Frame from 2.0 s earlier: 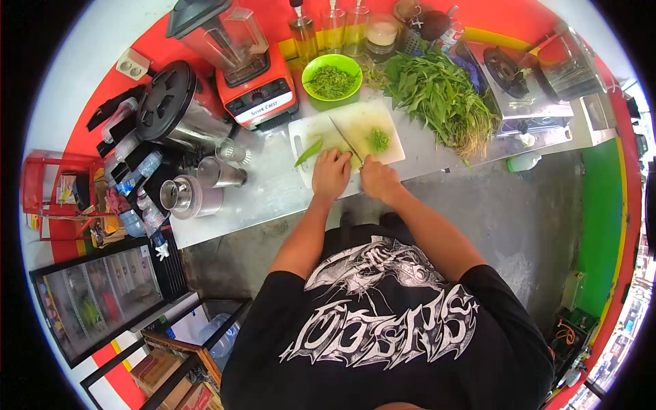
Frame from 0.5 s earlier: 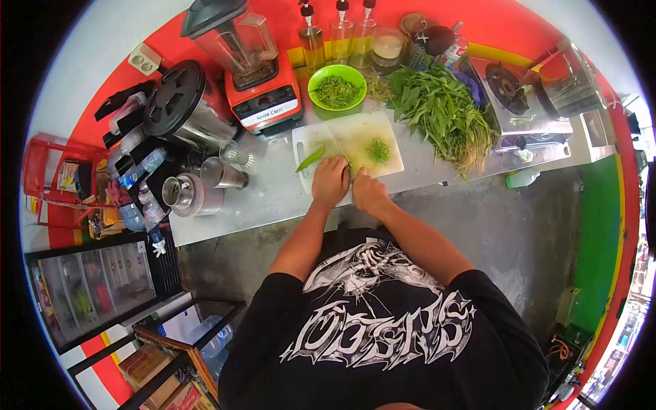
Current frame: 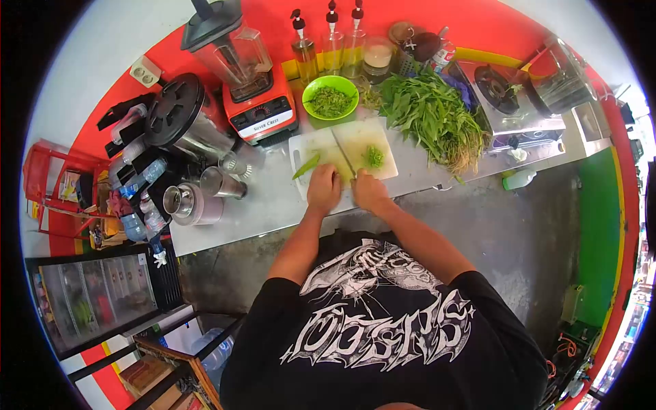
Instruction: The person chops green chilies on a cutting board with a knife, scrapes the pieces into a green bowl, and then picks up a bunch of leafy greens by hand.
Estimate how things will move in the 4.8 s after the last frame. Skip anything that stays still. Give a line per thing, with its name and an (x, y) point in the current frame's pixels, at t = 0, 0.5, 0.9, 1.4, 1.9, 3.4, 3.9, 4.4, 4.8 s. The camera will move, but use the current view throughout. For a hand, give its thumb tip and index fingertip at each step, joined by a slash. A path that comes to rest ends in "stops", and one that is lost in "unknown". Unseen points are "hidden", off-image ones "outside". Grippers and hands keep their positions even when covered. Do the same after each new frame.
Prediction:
kitchen knife: (345, 158) (363, 159) (369, 160) (379, 167) (357, 171) (352, 167) (350, 168) (346, 166) (343, 164)
long green chili: (306, 165) (310, 164) (320, 170) (351, 164) (333, 173) stops
left hand: (338, 174)/(335, 172) (312, 162)/(309, 154) (318, 170)/(318, 167) (347, 165)/(350, 162) (324, 174)/(328, 172) (339, 186)/(339, 172) stops
right hand: (352, 178)/(363, 175) (366, 179)/(376, 177) (374, 180)/(383, 178) (385, 186)/(392, 185) (369, 189)/(376, 187) (362, 188)/(370, 184) (364, 192)/(370, 182) (359, 187)/(367, 179) (358, 188)/(364, 180)

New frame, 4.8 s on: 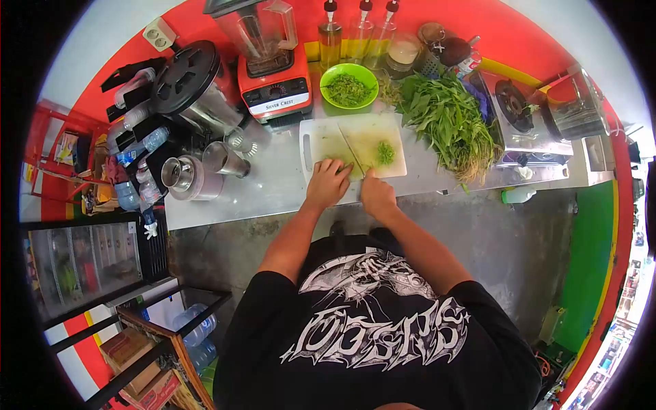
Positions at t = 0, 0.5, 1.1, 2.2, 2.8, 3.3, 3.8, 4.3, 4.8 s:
kitchen knife: (354, 156) (352, 152) (352, 158) (346, 153) (345, 161) (370, 162) (349, 163) (344, 161) (342, 159)
left hand: (347, 177)/(352, 163) (346, 177)/(351, 164) (344, 175)/(350, 162) (343, 169)/(342, 161) stops
right hand: (366, 182)/(373, 175) (365, 180)/(371, 172) (359, 185)/(369, 181) (359, 179)/(366, 173) (358, 192)/(363, 182) (377, 187)/(386, 182) (357, 186)/(366, 188) (354, 186)/(361, 182) (356, 186)/(360, 180)

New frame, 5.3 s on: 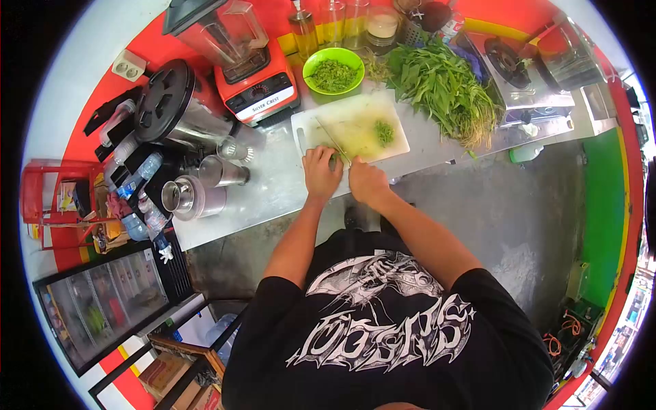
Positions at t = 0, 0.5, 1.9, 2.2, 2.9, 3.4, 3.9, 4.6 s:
kitchen knife: (337, 147) (342, 148) (357, 141) (355, 141) (351, 140) (351, 139) (349, 141) (350, 144)
long green chili: (337, 159) (337, 162) (357, 154) (357, 155) (354, 154) stops
left hand: (338, 157)/(335, 151) (339, 158)/(335, 153) (356, 153)/(354, 149) (354, 154)/(353, 151) (354, 153)/(351, 149) (353, 156)/(353, 152) (351, 156)/(351, 151) (351, 156)/(347, 153)
right hand: (356, 170)/(360, 165) (361, 171)/(365, 164) (376, 165)/(378, 156) (372, 162)/(375, 154) (370, 164)/(375, 157) (368, 160)/(372, 153) (365, 162)/(372, 155) (368, 166)/(373, 158)

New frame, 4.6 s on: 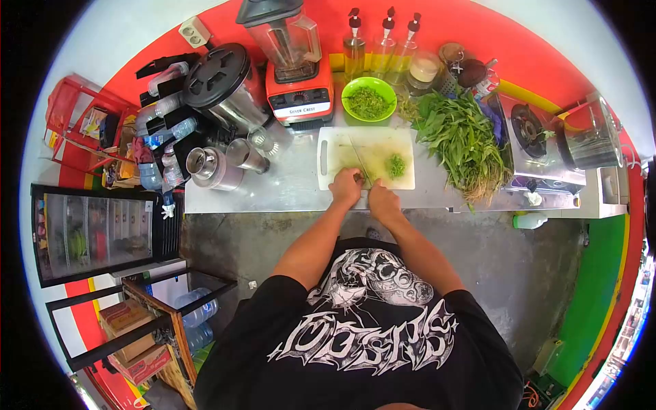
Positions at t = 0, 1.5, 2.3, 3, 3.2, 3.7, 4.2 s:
long green chili: (363, 179) (352, 182) (350, 184) (350, 177) (349, 178) (353, 179) (355, 179)
left hand: (362, 179)/(359, 175) (356, 183)/(353, 177) (353, 183)/(353, 178) (356, 180)/(346, 171) stops

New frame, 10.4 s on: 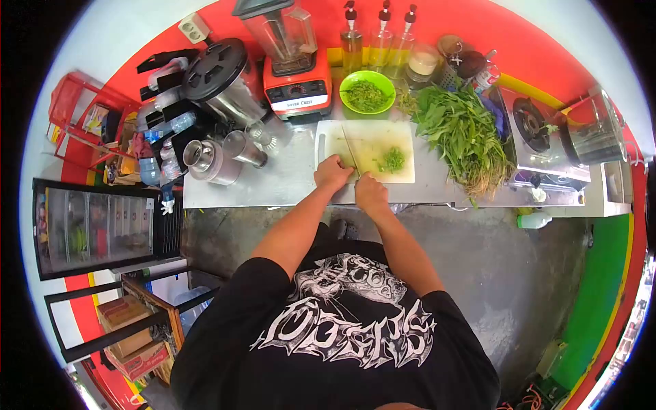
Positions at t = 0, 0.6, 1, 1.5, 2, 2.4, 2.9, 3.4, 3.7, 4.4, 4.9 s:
kitchen knife: (353, 158) (353, 160) (342, 161) (385, 159) (390, 163) (399, 159) (393, 158) (364, 155) (387, 167) (401, 175) (404, 158)
left hand: (351, 168)/(340, 167) (350, 168)/(341, 166) (324, 178)/(314, 167) (319, 179)/(305, 171) (323, 159)/(312, 161) (324, 167)/(313, 164) (335, 165)/(336, 163) (335, 167)/(344, 157) (331, 170)/(340, 161) (328, 170)/(341, 157) (330, 167)/(342, 150)
right hand: (358, 181)/(367, 180) (357, 183)/(367, 182) (350, 182)/(360, 182) (382, 181)/(392, 185) (393, 187)/(402, 189) (403, 184)/(412, 187) (399, 183)/(405, 183) (368, 175)/(375, 178) (387, 188)/(394, 192) (401, 201)/(406, 203) (400, 180)/(399, 186)

